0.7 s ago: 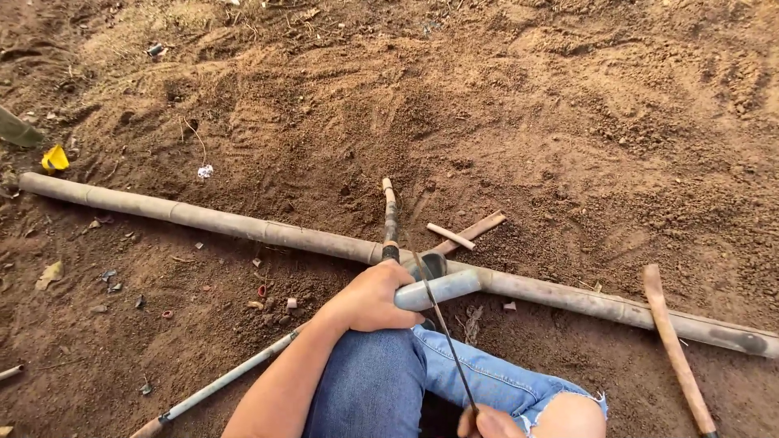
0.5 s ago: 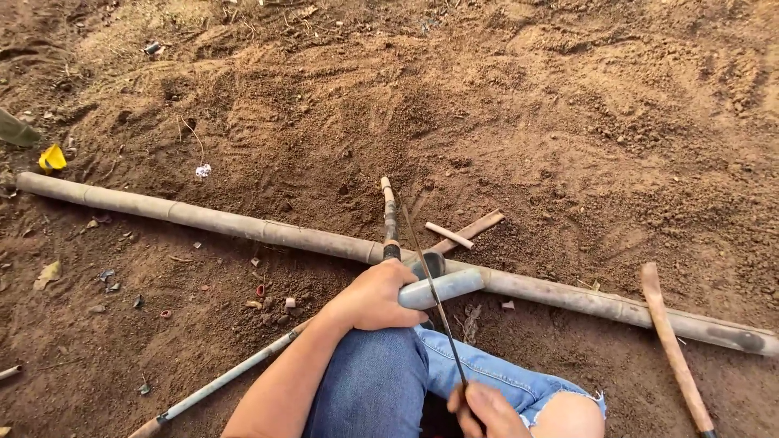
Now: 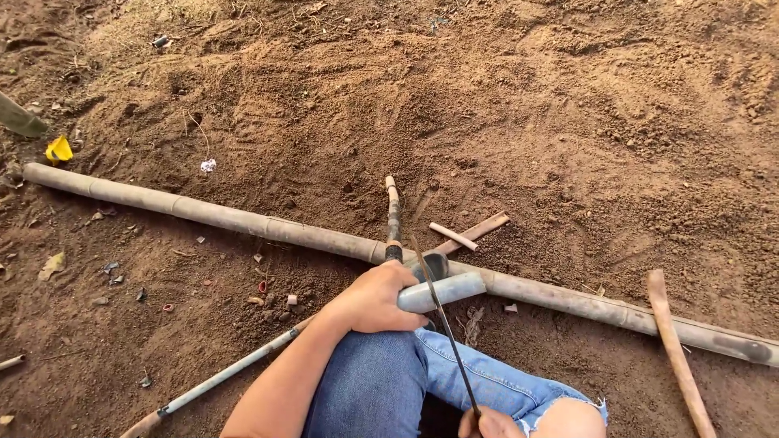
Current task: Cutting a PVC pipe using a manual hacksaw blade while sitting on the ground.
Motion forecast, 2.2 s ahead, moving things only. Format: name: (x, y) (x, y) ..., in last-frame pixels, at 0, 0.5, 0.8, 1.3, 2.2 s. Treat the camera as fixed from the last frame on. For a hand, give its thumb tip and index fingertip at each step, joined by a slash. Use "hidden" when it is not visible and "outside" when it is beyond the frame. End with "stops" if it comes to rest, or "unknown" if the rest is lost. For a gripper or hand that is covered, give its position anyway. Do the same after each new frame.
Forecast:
thin hacksaw blade: (446, 326) (432, 331) (419, 300) (424, 312) (433, 329)
short gray PVC pipe: (442, 291) (429, 284) (423, 279) (423, 275) (426, 282)
left hand: (419, 325)/(413, 300) (409, 316)/(406, 310) stops
right hand: (484, 415)/(464, 431) (465, 406)/(452, 427) (449, 373)/(436, 391) (455, 385)/(442, 403) (469, 408)/(458, 425)

